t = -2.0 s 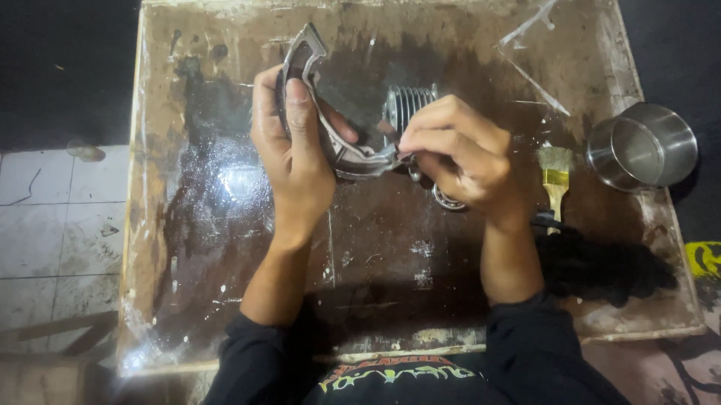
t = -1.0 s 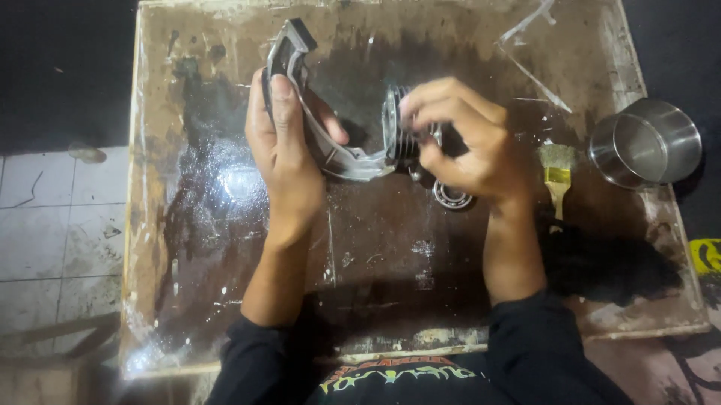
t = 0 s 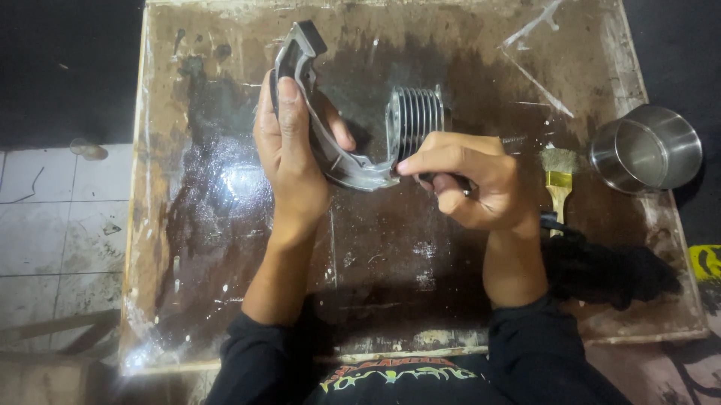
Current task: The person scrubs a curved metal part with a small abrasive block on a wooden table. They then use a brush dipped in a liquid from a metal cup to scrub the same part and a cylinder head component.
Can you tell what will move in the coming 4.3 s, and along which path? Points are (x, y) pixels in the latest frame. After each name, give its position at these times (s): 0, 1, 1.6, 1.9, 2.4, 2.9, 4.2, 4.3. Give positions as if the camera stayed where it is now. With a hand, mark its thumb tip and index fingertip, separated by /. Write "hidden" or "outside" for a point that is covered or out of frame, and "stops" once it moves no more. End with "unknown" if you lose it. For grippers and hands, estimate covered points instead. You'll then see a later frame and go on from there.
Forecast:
curved metal brake shoe: (317, 135) (377, 128) (382, 137) (389, 140) (393, 153) (377, 145) (355, 121) (364, 125)
small dark abrasive block: (421, 179) (425, 125) (435, 109) (417, 99) (420, 114) (394, 139) (424, 113) (423, 111)
left hand: (286, 86)/(317, 78) (354, 80)/(411, 88) (363, 91)/(396, 143) (372, 98)/(401, 142) (380, 111)/(408, 155) (366, 96)/(414, 108) (345, 80)/(401, 75) (349, 78)/(407, 77)
right hand: (438, 192)/(408, 167) (435, 136)/(438, 115) (429, 135)/(433, 110) (420, 124)/(413, 99) (418, 132)/(419, 121) (402, 151)/(396, 126) (408, 134)/(413, 106) (410, 129)/(417, 103)

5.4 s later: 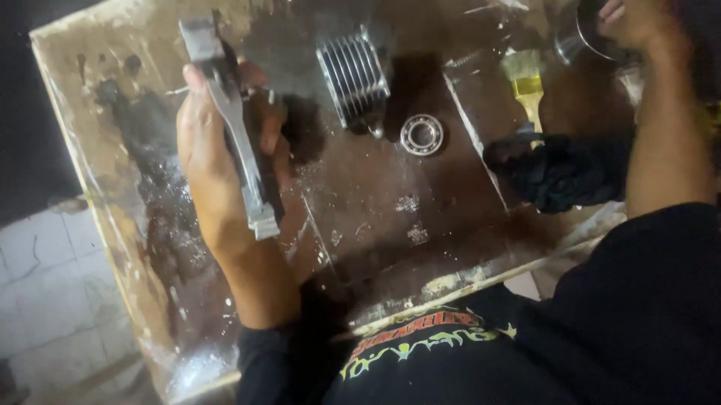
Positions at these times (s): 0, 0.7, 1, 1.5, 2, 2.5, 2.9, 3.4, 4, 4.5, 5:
curved metal brake shoe: (233, 126) (224, 120) (226, 121) (220, 122) (231, 140) (288, 130) (286, 131) (307, 151) (311, 147) (310, 137) (303, 137)
small dark abrasive block: hidden hidden hidden hidden hidden (316, 79) (324, 99) (348, 110) (346, 103) (347, 102) (352, 133)
left hand: (186, 81)/(266, 87) (165, 81)/(241, 80) (168, 84)/(243, 81) (169, 85)/(244, 81) (202, 95)/(254, 97) (254, 84)/(315, 119) (256, 87)/(317, 124) (276, 97)/(323, 139) (280, 94)/(318, 137) (282, 87)/(318, 132) (281, 84)/(309, 124)
right hand: (604, 25)/(608, 19) (595, 55)/(591, 43) (590, 46)/(606, 50) (600, 42)/(615, 34) (630, 13)/(639, 9) (322, 90)/(335, 83) (319, 104)/(320, 88) (333, 113)/(358, 117) (330, 114)/(345, 123) (335, 94)/(365, 110) (334, 139)/(348, 146)

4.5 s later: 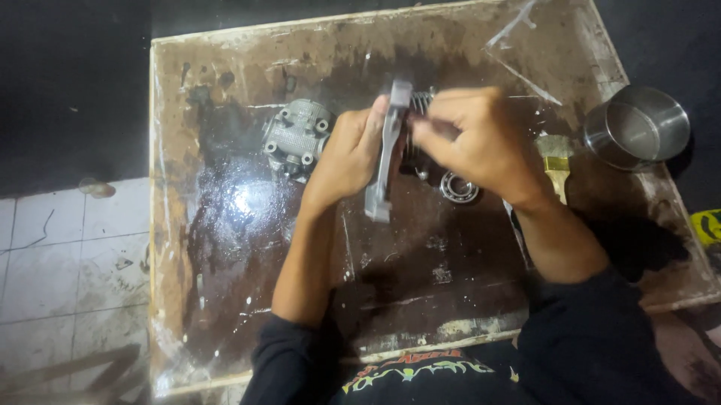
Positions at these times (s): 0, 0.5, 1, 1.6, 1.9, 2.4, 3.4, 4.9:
curved metal brake shoe: (390, 149) (381, 148) (387, 166) (388, 164) (389, 168) (384, 174) (377, 175) (390, 77)
small dark abrasive block: (428, 125) (426, 152) (416, 164) (407, 173) (405, 175) (412, 163) (398, 179) hidden
left hand: (381, 102)/(394, 146) (378, 101)/(386, 139) (388, 110)/(401, 119) (393, 116)/(401, 123) (396, 116)/(393, 125) (399, 124)/(422, 124) (382, 136)/(407, 119) (388, 96)/(394, 73)
right hand: (420, 117)/(441, 134) (411, 153)/(418, 163) (406, 165)/(403, 171) (399, 182)/(407, 197) (400, 176)/(397, 186) (402, 176)/(404, 178) (399, 189)/(405, 191) (411, 133)/(413, 123)

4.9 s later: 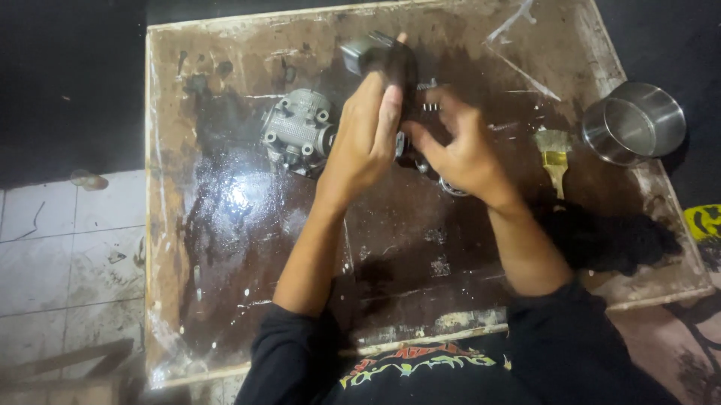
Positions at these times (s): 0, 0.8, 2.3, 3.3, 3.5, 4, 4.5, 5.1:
curved metal brake shoe: (394, 70) (417, 116) (375, 121) (372, 119) (385, 130) (389, 142) (401, 141) (396, 124)
small dark abrasive block: hidden hidden hidden (400, 125) (405, 126) (415, 139) (455, 122) (417, 140)
left hand: (392, 89)/(398, 67) (409, 122)/(414, 91) (388, 97)/(402, 82) (343, 101)/(375, 78) (373, 112)/(392, 91) (396, 119)/(399, 91) (384, 109)/(416, 101) (385, 96)/(424, 79)
right hand: (414, 128)/(416, 118) (408, 145)/(405, 134) (391, 179)/(375, 171) (410, 146)/(409, 128) (407, 136)/(405, 121) (405, 141)/(414, 134) (447, 134)/(460, 142) (410, 142)/(423, 145)

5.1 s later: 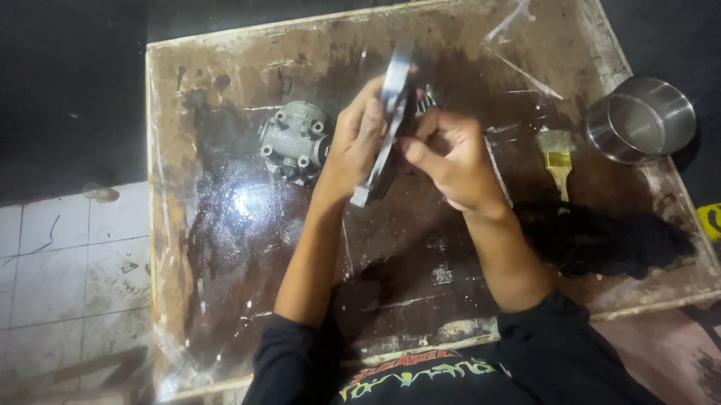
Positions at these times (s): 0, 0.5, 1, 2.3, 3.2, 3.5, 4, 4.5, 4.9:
curved metal brake shoe: (388, 129) (397, 100) (337, 96) (336, 107) (339, 112) (340, 110) (327, 103) stops
small dark abrasive block: (410, 144) (422, 168) hidden hidden hidden hidden hidden hidden hidden
yellow paintbrush with red tip: (559, 166) (559, 166) (559, 166) (559, 166) (559, 166) (553, 157) (640, 112) (668, 99) (681, 93)
left hand: (374, 103)/(414, 83) (397, 114)/(406, 105) (359, 93)/(363, 79) (307, 96)/(318, 59) (318, 104)/(326, 65) (319, 100)/(324, 58) (309, 96)/(318, 55) (310, 94)/(319, 55) (304, 96)/(319, 66)
right hand: (403, 146)/(416, 149) (410, 125)/(420, 136) (666, 79)/(675, 73) (652, 105)/(677, 99) (556, 175)/(573, 161) (553, 183)/(550, 174) (659, 138)/(643, 121) outside (687, 82)/(682, 86)

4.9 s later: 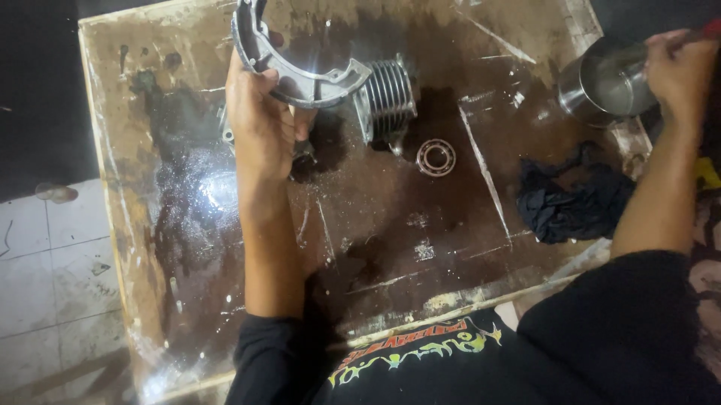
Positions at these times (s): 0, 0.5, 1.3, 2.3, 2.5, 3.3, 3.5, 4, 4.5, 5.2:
curved metal brake shoe: (288, 79) (285, 87) (304, 67) (361, 102) (358, 103) (346, 101) (336, 85) (321, 75) (305, 78) (310, 42)
yellow paintbrush with red tip: (653, 54) (662, 51) (689, 1) (429, 33) (445, 31) (411, 33) (389, 53) (397, 53) (382, 76) (366, 91)
left hand: (264, 73)/(278, 38) (258, 64)/(281, 38) (265, 58)/(319, 24) (330, 69)/(354, 79) (332, 68)/(356, 77) (315, 65)/(346, 81) (305, 60)/(331, 82) (288, 65)/(316, 88) (265, 72)/(308, 87) (279, 65)/(309, 74)
right hand: (659, 44)/(654, 48) (671, 34)/(658, 37) (714, 20)/(702, 3) (383, 35)/(386, 25) (387, 32)/(392, 31) (369, 39)/(370, 45) (367, 70)/(366, 72) (361, 77)/(353, 76) (341, 95)/(331, 90) (325, 51)/(319, 44)

